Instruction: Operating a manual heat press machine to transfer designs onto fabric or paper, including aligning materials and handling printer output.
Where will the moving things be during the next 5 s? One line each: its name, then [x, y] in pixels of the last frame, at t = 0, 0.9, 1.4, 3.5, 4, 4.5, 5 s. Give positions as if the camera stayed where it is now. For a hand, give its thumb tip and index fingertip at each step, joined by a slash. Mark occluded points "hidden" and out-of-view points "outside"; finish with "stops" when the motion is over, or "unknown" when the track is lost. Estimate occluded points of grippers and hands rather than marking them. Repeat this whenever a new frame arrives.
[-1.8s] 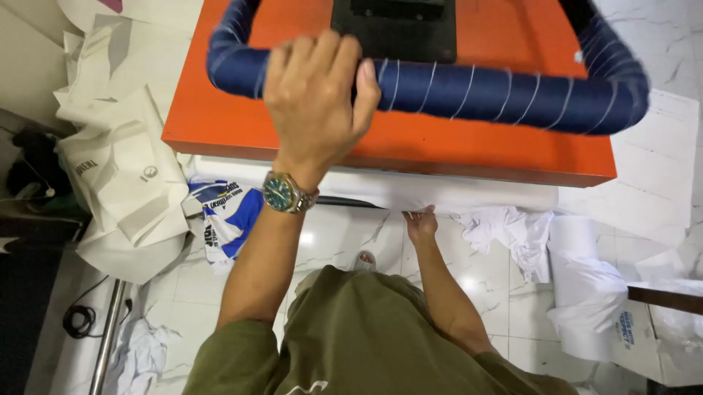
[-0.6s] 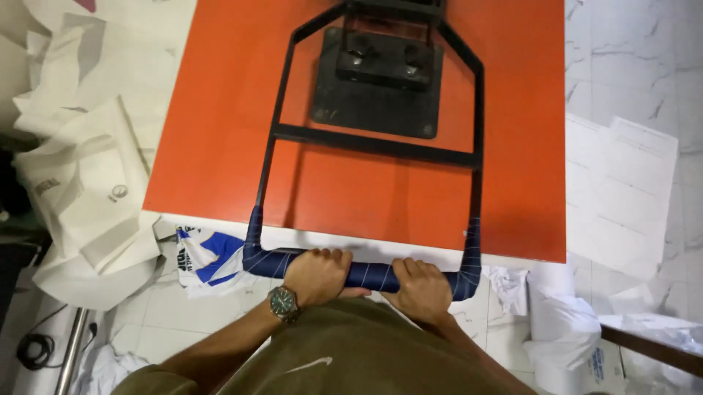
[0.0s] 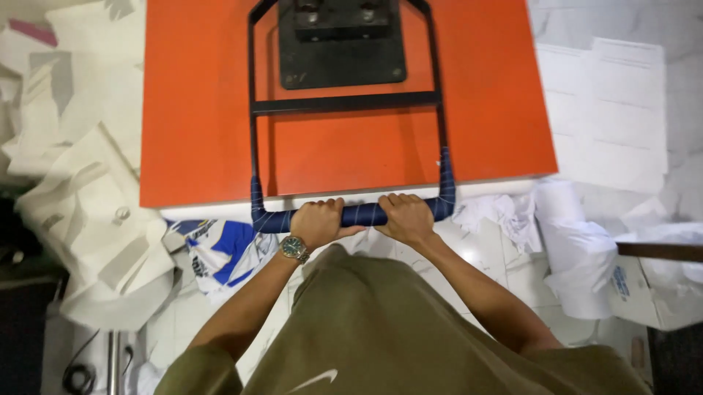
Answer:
left hand: [360, 233]/[334, 212] [312, 203]/[300, 214] [310, 200]/[292, 224] unknown
right hand: [373, 222]/[384, 204] [380, 265]/[385, 235] outside [404, 334]/[403, 333] [422, 336]/[418, 338] [542, 341]/[523, 335] [569, 297]/[545, 282]

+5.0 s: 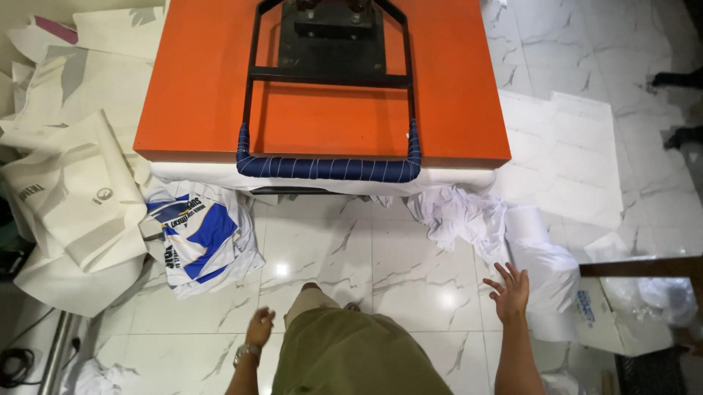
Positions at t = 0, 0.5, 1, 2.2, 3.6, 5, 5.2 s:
left hand: [275, 307]/[269, 304] [283, 345]/[283, 346] [257, 299]/[256, 301] [290, 282]/[291, 286] [268, 302]/[257, 315] [279, 276]/[279, 277] [275, 267]/[275, 266]
right hand: [526, 268]/[507, 261] [347, 241]/[335, 238] [344, 243]/[342, 245] [421, 215]/[394, 203] [330, 262]/[326, 265] [341, 230]/[341, 235] [312, 232]/[310, 229]

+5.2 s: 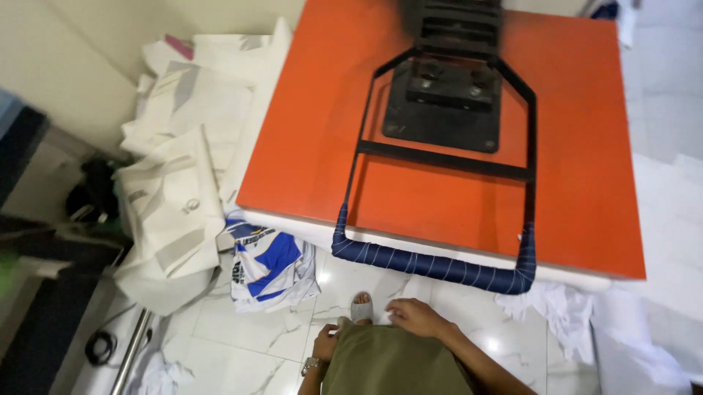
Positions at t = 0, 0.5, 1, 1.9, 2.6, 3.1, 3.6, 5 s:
left hand: [342, 331]/[341, 327] [346, 316]/[340, 318] [388, 308]/[386, 298] [386, 253]/[384, 244] [382, 247]/[381, 247] [383, 242]/[382, 245] [382, 244]/[381, 245] [377, 244]/[379, 242]
right hand: [393, 318]/[389, 311] [465, 252]/[463, 251] [466, 251]/[471, 274] [578, 260]/[520, 233] [458, 261]/[460, 257] [462, 260]/[463, 260] [462, 258]/[463, 258] [472, 257]/[466, 259]

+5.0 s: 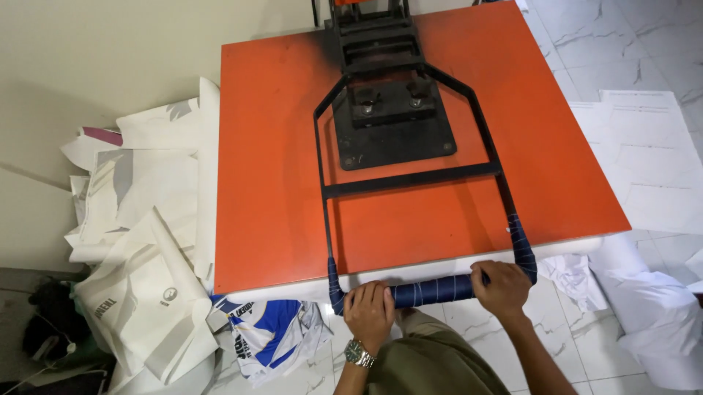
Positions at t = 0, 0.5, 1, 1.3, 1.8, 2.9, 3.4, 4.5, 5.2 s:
orange heat press top with blue-wrapped handle: [409, 181] [409, 181] [408, 182] [410, 183] [408, 181] [409, 179] [414, 176] [416, 184] [430, 175]
white padded sliding lower platen: [417, 272] [417, 272] [417, 272] [417, 272] [417, 272] [417, 272] [417, 272] [417, 272] [409, 248]
left hand: [386, 288]/[386, 284] [385, 288]/[386, 285] [387, 288]/[387, 286] [389, 289]/[388, 287] [386, 289]/[387, 286] [446, 287]/[408, 298] [436, 274]/[415, 299] [442, 334]/[437, 321] [390, 328]/[379, 301]
right hand: [480, 265]/[475, 268] [479, 267]/[473, 270] [479, 264]/[475, 266] [479, 266]/[476, 270] [478, 265]/[474, 267] [427, 297]/[436, 286] [433, 301]/[449, 291] [438, 304]/[458, 274] [442, 377]/[438, 370]

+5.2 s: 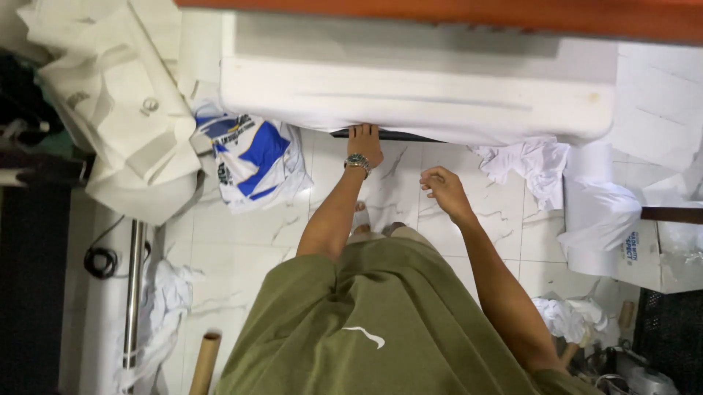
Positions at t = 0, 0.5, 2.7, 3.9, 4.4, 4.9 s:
white padded sliding lower platen: [415, 86] [423, 135] [419, 174] stops
white fabric with blue and yellow jersey print: hidden hidden [388, 155] [309, 133] [244, 125] [220, 128]
white transfer paper sheet with faded design: [406, 60] [406, 60] hidden [163, 23] stops
left hand: [380, 153]/[374, 126] [373, 225]/[371, 203] unknown
right hand: [424, 178]/[421, 176] [424, 218]/[416, 217] [389, 281]/[388, 277] [198, 43]/[202, 44] [201, 30]/[206, 27] [186, 29]/[194, 22]

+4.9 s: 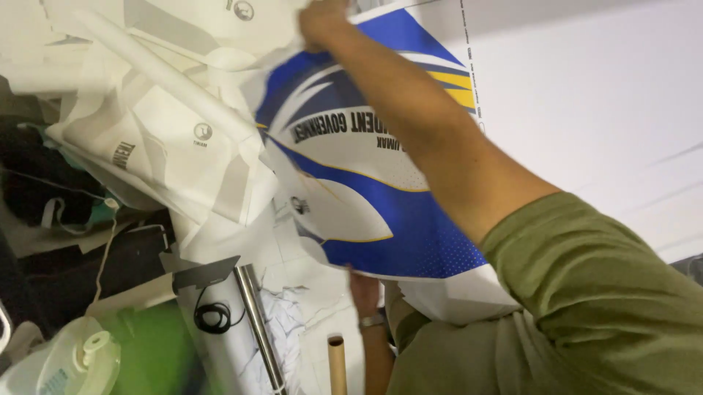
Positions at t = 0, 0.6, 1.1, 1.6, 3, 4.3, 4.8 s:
white fabric with blue and yellow jersey print: [373, 159] [374, 182] [382, 173] [550, 170] [641, 123] [565, 138] [559, 144]
left hand: [346, 264]/[354, 248] [329, 267]/[336, 257] [340, 246]/[327, 244] [466, 253]/[441, 242] [648, 264]/[645, 239] [489, 250]/[453, 244] [485, 266]/[453, 252]
right hand: [310, 45]/[311, 31] [305, 54]/[298, 53] [341, 160]/[333, 145] [673, 191]/[670, 183] outside [458, 220]/[441, 207] [452, 240]/[437, 225]

